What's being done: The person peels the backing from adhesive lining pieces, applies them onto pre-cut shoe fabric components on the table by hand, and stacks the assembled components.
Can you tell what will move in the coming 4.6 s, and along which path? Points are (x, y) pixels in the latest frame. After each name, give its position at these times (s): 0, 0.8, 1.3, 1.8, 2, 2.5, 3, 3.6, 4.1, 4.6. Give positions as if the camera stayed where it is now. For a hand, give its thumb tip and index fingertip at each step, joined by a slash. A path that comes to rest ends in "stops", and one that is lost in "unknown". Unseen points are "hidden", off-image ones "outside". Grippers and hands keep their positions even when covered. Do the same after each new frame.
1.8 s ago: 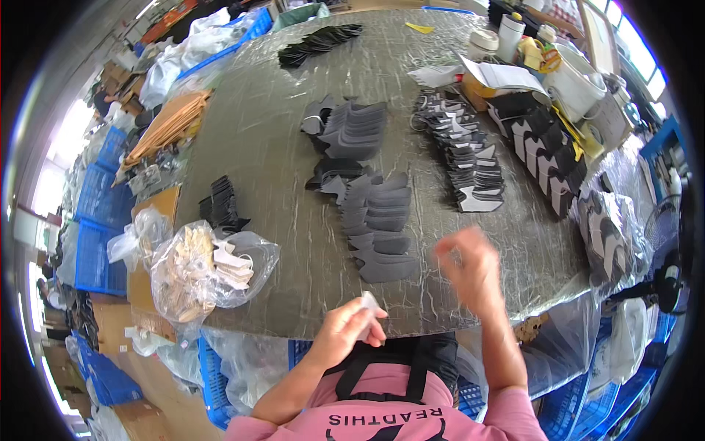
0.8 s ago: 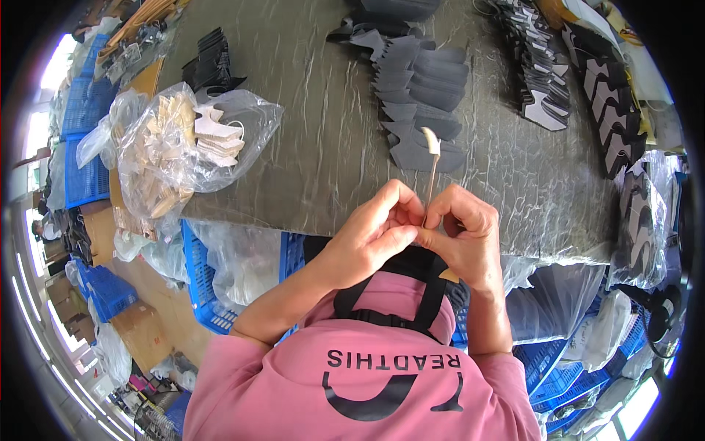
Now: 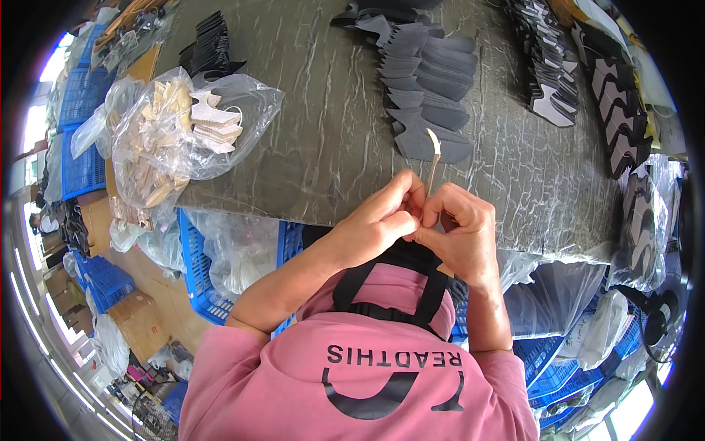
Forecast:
white adhesive lining piece: (434, 169) (420, 214) (440, 189) (466, 206) (428, 216) (419, 214) (417, 198) (420, 201) (422, 201) (416, 195)
dark gray shoe fabric piece: (427, 148) (427, 148) (427, 148) (420, 194) (435, 196) (435, 196) (435, 196) (427, 195) stops
tan backing paper: (435, 164) (517, 214) hidden hidden hidden hidden hidden hidden hidden hidden
left hand: (410, 223)/(421, 210) (379, 244)/(409, 230) (391, 226)/(427, 193) (378, 214)/(404, 193) (386, 214)/(392, 189) (396, 196)/(389, 184) (391, 181)/(390, 168) (388, 193)/(402, 182) (377, 214)/(404, 192) (355, 202)/(373, 186)
right hand: (409, 230)/(431, 222) (533, 182)/(533, 180) (438, 224)/(437, 209) (492, 226)/(493, 225) (458, 235)/(459, 233) (453, 224)/(452, 224) (449, 206)/(455, 210) (451, 208)/(466, 208) (453, 207)/(460, 202) (456, 211)/(464, 198)

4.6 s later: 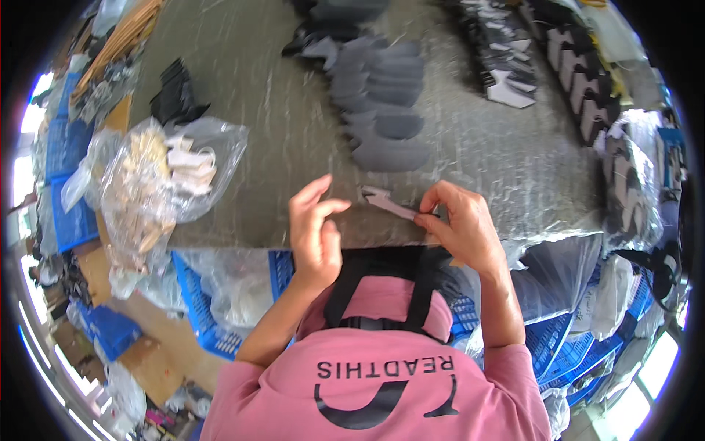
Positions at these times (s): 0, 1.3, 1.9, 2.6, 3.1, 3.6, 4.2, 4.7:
white adhesive lining piece: (390, 205) (501, 108) (514, 124) (356, 233) (348, 242) (339, 252) (325, 209) (332, 206)
dark gray shoe fabric piece: (392, 203) (500, 110) (514, 128) (357, 229) (347, 245) (339, 238) (335, 202) (334, 203)
left hand: (328, 222)/(342, 204) (358, 222)/(377, 220) (350, 220)/(365, 220) (359, 243)/(347, 226) (337, 241)/(346, 228) (332, 253)/(334, 227) (318, 232)/(313, 217) (332, 224)/(331, 191)
right hand: (429, 214)/(434, 199) (557, 148)/(562, 142) (540, 130)/(538, 129) (369, 234)/(361, 221) (356, 242)/(357, 221) (375, 243)/(378, 230) (401, 216)/(397, 207) (368, 193)/(376, 192)

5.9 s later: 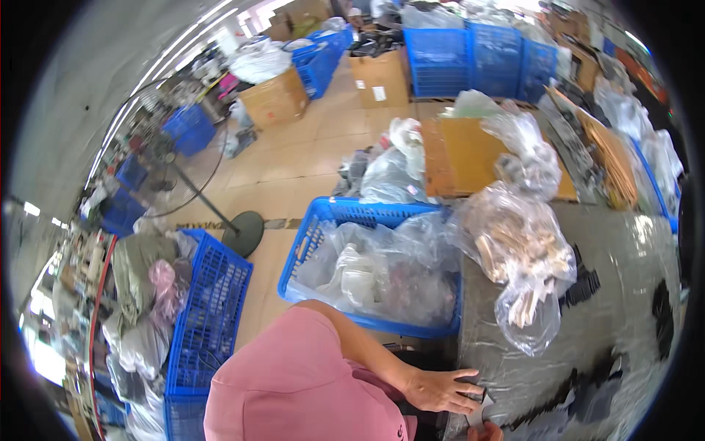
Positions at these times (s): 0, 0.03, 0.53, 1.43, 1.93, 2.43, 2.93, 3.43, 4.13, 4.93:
white adhesive lining piece: (476, 416) (478, 413) (474, 435) outside stops
dark gray shoe fabric piece: (479, 413) (481, 410) (477, 434) outside stops
bundle of white lining pieces: (527, 303) (527, 303) (527, 303) (527, 303) (530, 297) (544, 334) (494, 423) outside (464, 439) (490, 412)
left hand: (446, 412)/(469, 412) (447, 410)/(471, 410) (465, 424)/(474, 422) (494, 339)/(504, 346) (493, 315)/(517, 302) (521, 339)/(540, 307) (496, 418)/(502, 418) (484, 418)/(476, 437) outside/(457, 440) (492, 419)/(504, 414)
right hand: (474, 425)/(488, 422) (476, 425)/(490, 422) outside outside (516, 305)/(528, 309) (533, 355)/(547, 354) (497, 440)/(495, 434) outside outside outside

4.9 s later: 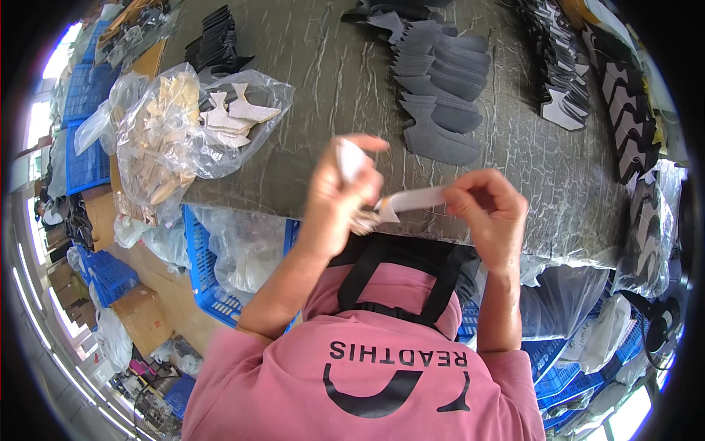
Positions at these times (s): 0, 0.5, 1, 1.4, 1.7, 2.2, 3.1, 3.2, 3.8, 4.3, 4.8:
bundle of white lining pieces: (355, 185) (384, 218) (391, 220) (381, 243) (389, 230) (422, 179) (388, 199) (391, 190) (421, 169) (430, 174) (410, 226)
white adhesive lining piece: (412, 201) (425, 168) (418, 178) (428, 232) (425, 206) (491, 207) (430, 215) (428, 210) (434, 200) (436, 201) (431, 195)
dark gray shoe fabric piece: (441, 144) (441, 144) (441, 144) (441, 144) (441, 144) (447, 151) (440, 189) (440, 189) (440, 189) (444, 190) (437, 186)
tan backing paper: hidden (427, 164) (419, 168) (537, 212) hidden hidden hidden hidden hidden hidden hidden
left hand: (377, 174)/(375, 150) (403, 220)/(404, 203) (406, 225)/(409, 212) (388, 256)/(416, 235) (399, 235)/(416, 213) (401, 178)/(430, 150) (401, 200)/(400, 186) (402, 190)/(400, 177) (407, 175)/(410, 157) (404, 182)/(417, 157) (389, 218)/(415, 197)
right hand: (452, 192)/(459, 188) (408, 226)/(421, 218) (408, 233)/(421, 227) (552, 172)/(553, 176) (446, 239)/(460, 214) (516, 205)/(518, 202) (458, 228)/(461, 220) (459, 226)/(461, 218) (457, 213)/(466, 198) (455, 212)/(467, 196) (457, 212)/(457, 205)

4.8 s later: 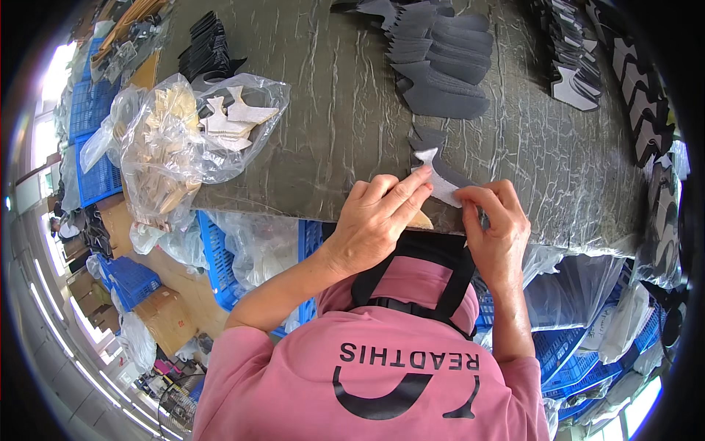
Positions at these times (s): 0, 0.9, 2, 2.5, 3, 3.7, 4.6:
bundle of white lining pieces: (419, 220) (367, 195) (445, 178) (447, 179) (450, 188) (439, 195) (453, 195)
white adhesive lining piece: (439, 185) (568, 104) (545, 147) (488, 196) (481, 204) (473, 218) (565, 108)
dark gray shoe fabric piece: (445, 175) (569, 108) (554, 141) (498, 193) (492, 205) (479, 218) (565, 110)
left hand: (398, 212)/(423, 188) (370, 180)/(395, 158) (464, 186)/(466, 159) (473, 178)/(471, 170) (466, 189)/(468, 183) (461, 198)/(465, 191) (463, 183)/(483, 162)
right hand: (469, 201)/(468, 194) (582, 123)/(585, 114) (555, 148)/(561, 144) (495, 168)/(503, 165) (499, 176)/(498, 171) (504, 171)/(488, 176) (587, 125)/(585, 114)

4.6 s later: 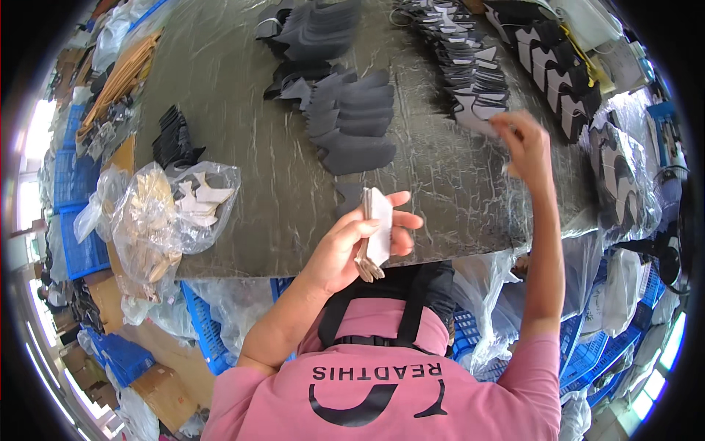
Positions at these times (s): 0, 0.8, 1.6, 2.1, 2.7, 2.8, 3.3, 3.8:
bundle of white lining pieces: (374, 232) (355, 223) (327, 254) (348, 245) (354, 245) (354, 246) (342, 271) (345, 257)
white adhesive lining piece: hidden (379, 220) (345, 212) (364, 202) (359, 205) (358, 207) (368, 244) (363, 234)
tan backing paper: hidden hidden hidden (358, 190) (354, 200) (352, 202) (435, 188) hidden
left hand: (376, 219)/(399, 197) (377, 219)/(372, 212) (343, 242)/(338, 229) (364, 250)/(359, 232) (357, 256)/(366, 227) (355, 256)/(366, 224) (344, 278)/(365, 248) (350, 267)/(352, 228)
right hand: (498, 128)/(494, 118) (385, 207)/(390, 200) (378, 226)/(386, 217) (370, 251)/(382, 242) (361, 262)/(374, 253) (361, 263)/(373, 254) (442, 176)/(442, 181) (385, 267)/(378, 248)

